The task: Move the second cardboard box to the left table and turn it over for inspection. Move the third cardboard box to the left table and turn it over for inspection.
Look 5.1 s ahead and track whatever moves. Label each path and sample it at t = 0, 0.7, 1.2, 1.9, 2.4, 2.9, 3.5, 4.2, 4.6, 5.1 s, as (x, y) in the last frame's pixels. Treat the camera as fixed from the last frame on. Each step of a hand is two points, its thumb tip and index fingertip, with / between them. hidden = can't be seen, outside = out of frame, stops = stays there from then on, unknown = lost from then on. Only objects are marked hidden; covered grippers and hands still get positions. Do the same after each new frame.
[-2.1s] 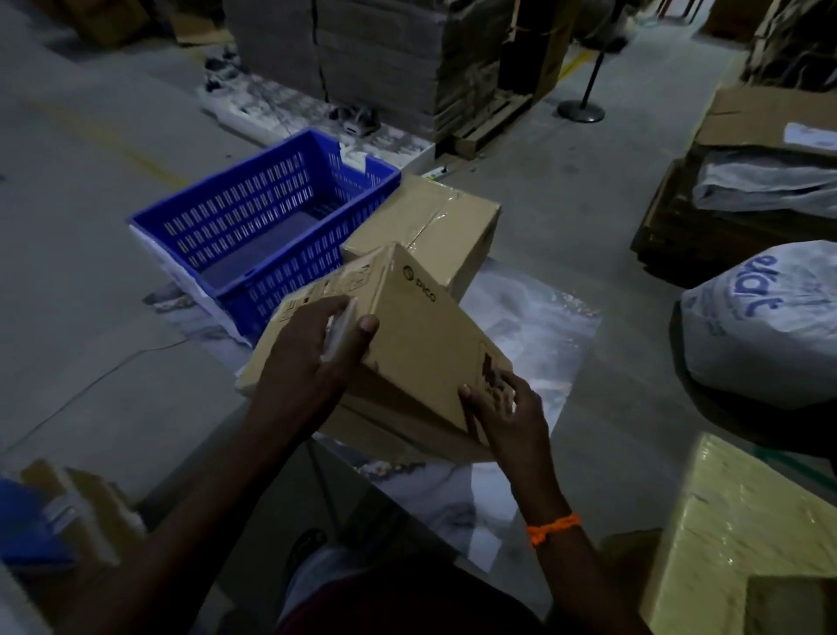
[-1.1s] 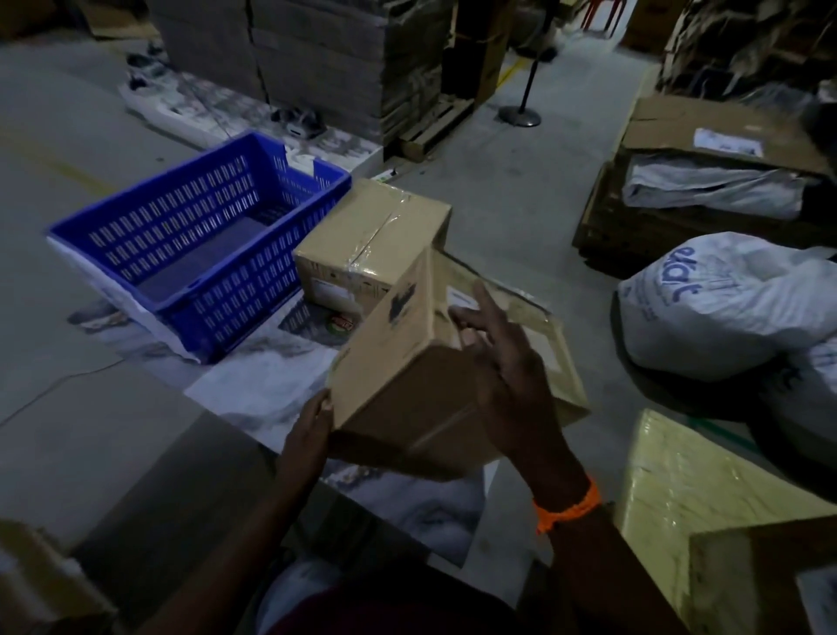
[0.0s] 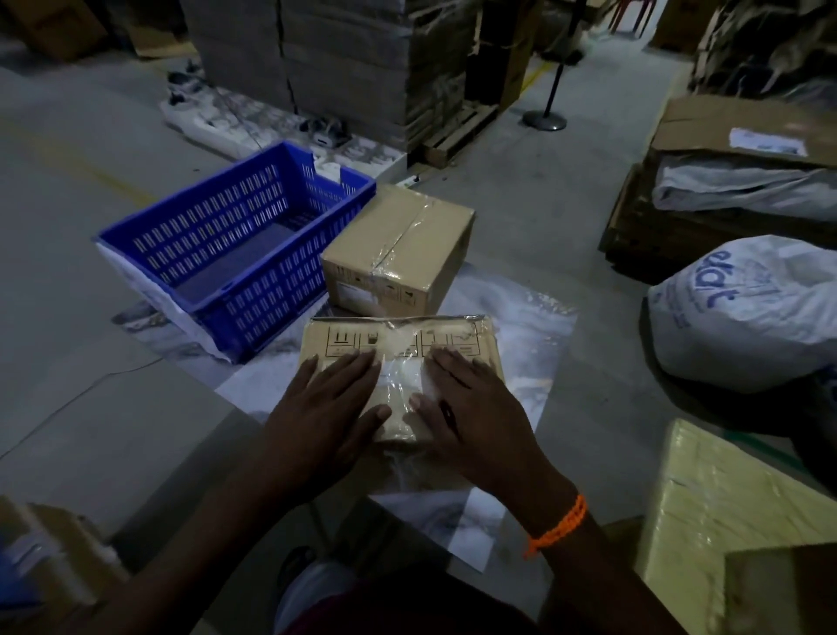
brown cardboard box with clear tape and barcode label: (400, 386) (394, 383) (406, 383) (456, 432) (472, 409) (507, 327) (498, 306) (484, 315) (487, 310) (483, 305)
left hand: (385, 408)/(379, 364) (353, 442)/(358, 399) (324, 446)/(332, 425) (419, 425)/(409, 388) (411, 488)/(415, 431) (443, 349)/(437, 327) (422, 338)/(419, 296) (404, 310)/(405, 290) (393, 302)/(414, 291) (408, 316)/(419, 293)
right hand: (419, 391)/(428, 360) (456, 433)/(450, 399) (476, 459)/(488, 423) (523, 444)/(539, 414) (526, 490)/(542, 451) (534, 374)/(564, 350) (522, 332)/(551, 321) (500, 351)/(529, 328) (511, 344)/(537, 321) (516, 346)/(545, 327)

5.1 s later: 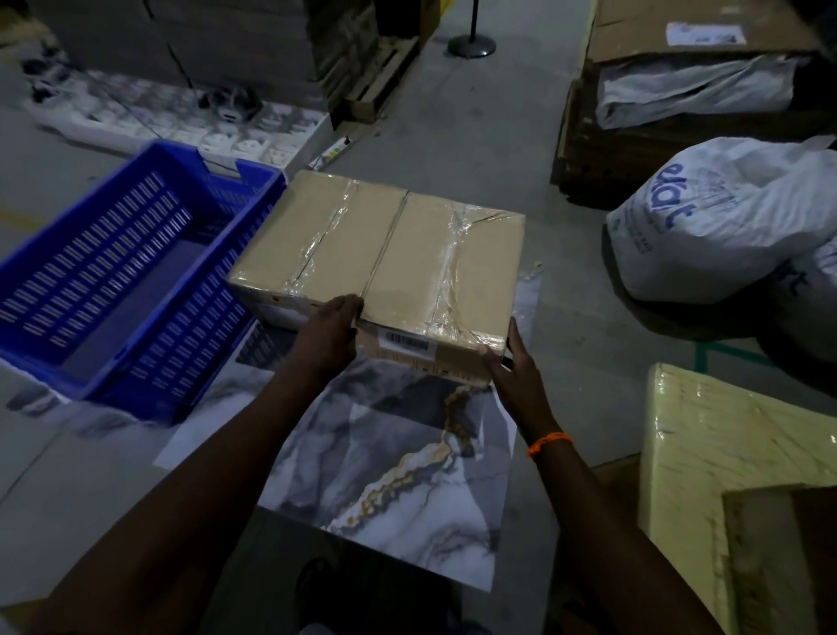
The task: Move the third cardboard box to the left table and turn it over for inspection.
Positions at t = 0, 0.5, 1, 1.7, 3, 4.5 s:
cardboard box with pale torn patches: hidden hidden outside outside hidden (398, 571)
left hand: (352, 336)/(360, 307) (415, 470)/(413, 432) outside outside outside outside/(293, 633)
right hand: (481, 347)/(509, 316) (481, 456)/(511, 427) outside outside unknown

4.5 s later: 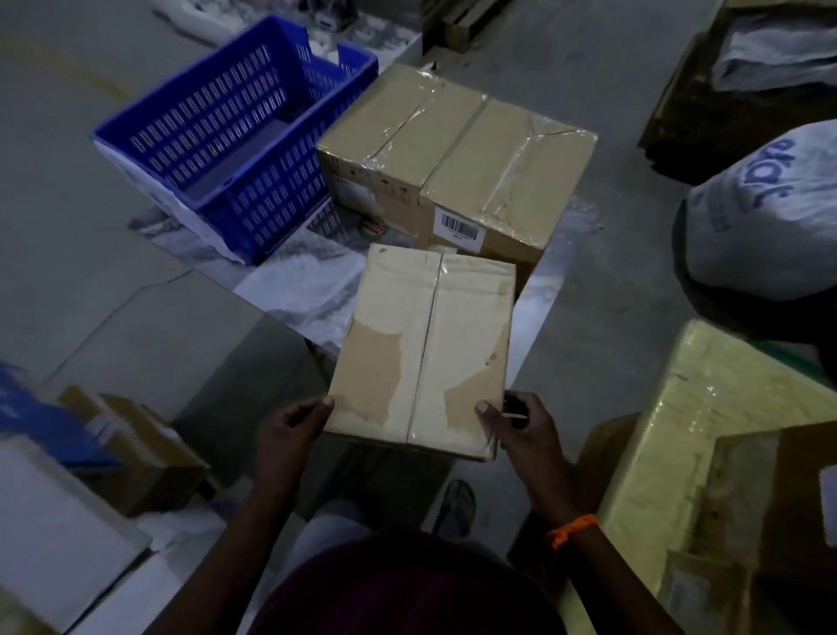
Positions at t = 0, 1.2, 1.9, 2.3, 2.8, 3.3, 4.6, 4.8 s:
cardboard box with pale torn patches: (422, 350) (337, 276) (334, 322) (317, 308) (269, 323) (288, 354) (279, 361) (264, 308)
left hand: (329, 406)/(331, 400) (253, 236)/(270, 243) (289, 302)/(279, 273) (272, 265)/(264, 228) (230, 363)/(220, 316) (226, 378)/(249, 377) (218, 300)/(250, 307) (157, 263)/(217, 264)
right hand: (481, 404)/(495, 397) (455, 272)/(475, 257) (452, 328)/(479, 318) (417, 286)/(440, 272) (387, 368)/(408, 319) (432, 413)/(417, 400) (387, 306)/(397, 299) (417, 286)/(407, 285)

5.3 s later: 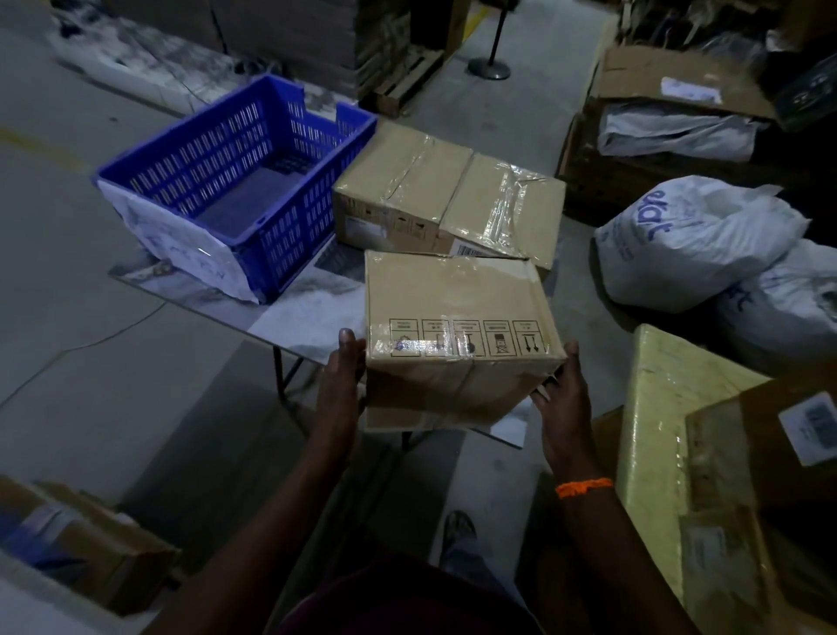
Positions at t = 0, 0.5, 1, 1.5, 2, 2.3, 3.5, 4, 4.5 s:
cardboard box with pale torn patches: (458, 340) (481, 336) (413, 318) (384, 321) (434, 353) (436, 354) (428, 365) (430, 357) (466, 338)
left hand: (344, 335)/(383, 337) (400, 327)/(396, 329) (305, 320)/(303, 292) (278, 284)/(287, 297) (353, 361)/(341, 340) (346, 361)/(340, 319) (338, 351)/(341, 349) (355, 336)/(359, 328) (347, 318)/(365, 333)
right hand: (570, 345)/(542, 338) (588, 354)/(565, 342) (489, 340)/(490, 329) (459, 357)/(474, 343) (504, 371)/(527, 348) (516, 365)/(537, 352) (515, 372)/(525, 374) (504, 316)/(511, 317) (598, 336)/(562, 330)

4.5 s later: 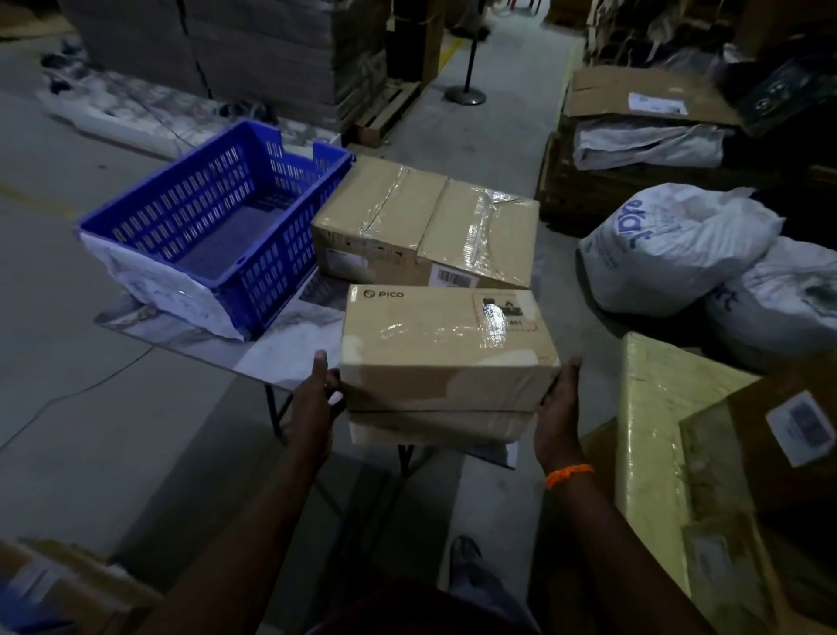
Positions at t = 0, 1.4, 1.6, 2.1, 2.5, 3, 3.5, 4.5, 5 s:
cardboard box with pale torn patches: (445, 363) (459, 349) (459, 347) (457, 351) (458, 348) (471, 350) (465, 383) stops
left hand: (326, 352)/(346, 364) (444, 349)/(439, 322) (447, 347)/(438, 324) (423, 350)/(410, 315) (427, 346)/(412, 311) (400, 349)/(377, 306) (396, 419)/(373, 396) (460, 372)/(451, 344) (443, 415)/(439, 381)
right hand: (573, 352)/(540, 347) (459, 346)/(462, 316) (460, 341)/(460, 316) (495, 349)/(512, 319) (495, 345)/(512, 314) (551, 361)/(562, 337) (537, 422)/(553, 426) (469, 368)/(483, 338) (499, 426)/(499, 392)

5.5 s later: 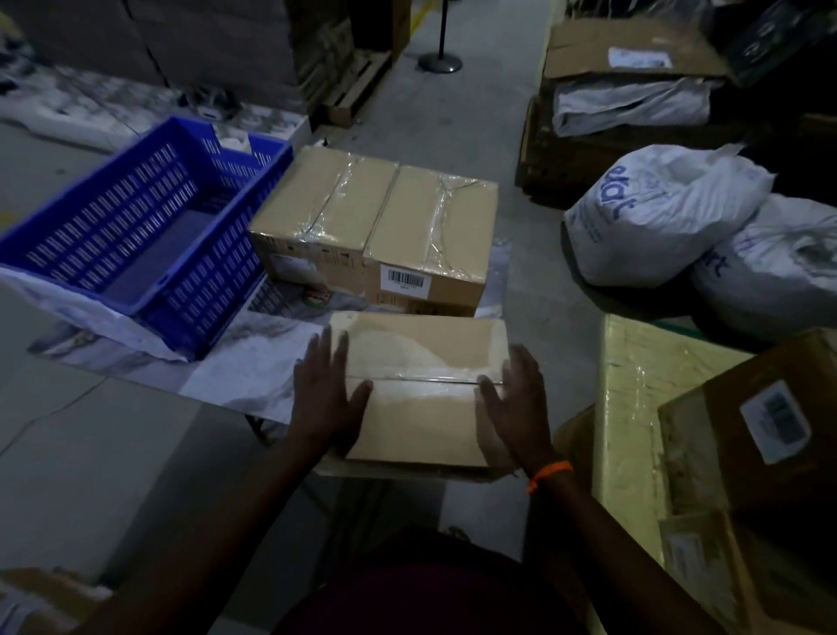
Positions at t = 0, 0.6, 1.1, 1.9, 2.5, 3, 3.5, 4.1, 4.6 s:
cardboard box with pale torn patches: (416, 393) (426, 349) (433, 355) (435, 350) (434, 347) (438, 352) (419, 391) stops
left hand: (371, 381)/(341, 332) (292, 332)/(316, 331) (354, 346)/(339, 333) (428, 357)/(420, 331) (393, 347)/(376, 309) (368, 338)/(348, 316) (302, 369)/(311, 368) (352, 409)/(327, 374) (412, 379)/(411, 347)
right hand: (480, 382)/(507, 352) (552, 338)/(537, 341) (510, 356)/(535, 331) (440, 350)/(445, 320) (476, 339)/(490, 311) (508, 314)/(512, 308) (515, 366)/(522, 360) (486, 405)/(522, 365) (424, 364)/(434, 331)

